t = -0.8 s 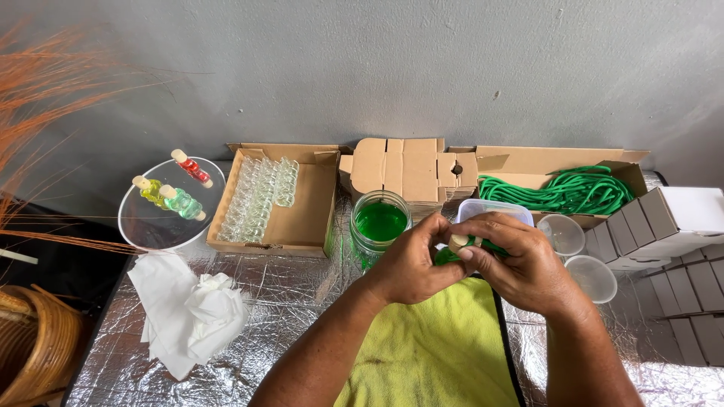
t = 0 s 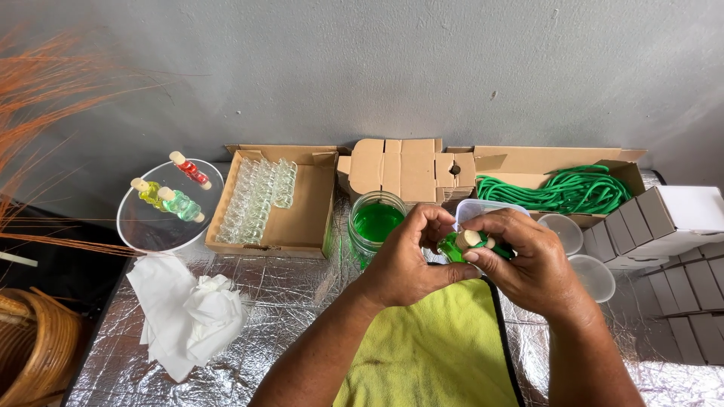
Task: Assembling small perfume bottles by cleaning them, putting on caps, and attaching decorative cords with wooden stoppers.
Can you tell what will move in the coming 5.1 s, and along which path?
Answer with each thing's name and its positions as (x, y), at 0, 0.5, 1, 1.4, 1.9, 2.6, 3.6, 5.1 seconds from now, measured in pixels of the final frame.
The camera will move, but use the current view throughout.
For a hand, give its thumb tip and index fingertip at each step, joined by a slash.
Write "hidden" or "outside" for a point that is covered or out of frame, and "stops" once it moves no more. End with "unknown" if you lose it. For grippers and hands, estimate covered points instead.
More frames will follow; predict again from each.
small green perfume bottle with wooden cap and cord: (455, 244) (451, 232) (451, 232) (450, 240) (435, 233) (420, 248) (428, 246) (428, 246)
flat die-cut cardboard box blank: (406, 170) (406, 170) (406, 170) (406, 170) (406, 170) (406, 170) (394, 163) (377, 142)
left hand: (476, 274)/(452, 223) (465, 246)/(446, 217) (458, 241)/(445, 219) (462, 255)/(450, 230) (373, 205)/(361, 191) (335, 187)/(323, 179) (347, 181)/(342, 187) (287, 190)/(300, 177)
right hand: (462, 249)/(463, 222) (455, 253)/(472, 204) (455, 245)/(457, 216) (455, 243)/(454, 219) (436, 241)/(433, 221) (419, 249)/(425, 237) (410, 198)/(402, 188) (423, 146)/(424, 147)

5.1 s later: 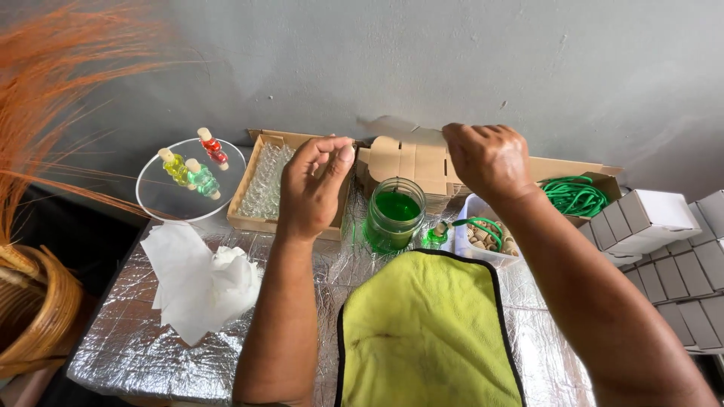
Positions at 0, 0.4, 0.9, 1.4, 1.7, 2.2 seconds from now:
flat die-cut cardboard box blank: (405, 131) (453, 254) (444, 327) stops
left hand: (344, 152)/(351, 145) (329, 237)/(334, 231) (406, 322)/(396, 289) (402, 307)/(406, 286) stops
right hand: (449, 137)/(450, 137) (502, 265)/(495, 254) (481, 328)/(475, 303) (476, 327)/(474, 276) (475, 324)/(471, 273) (476, 325)/(467, 286)

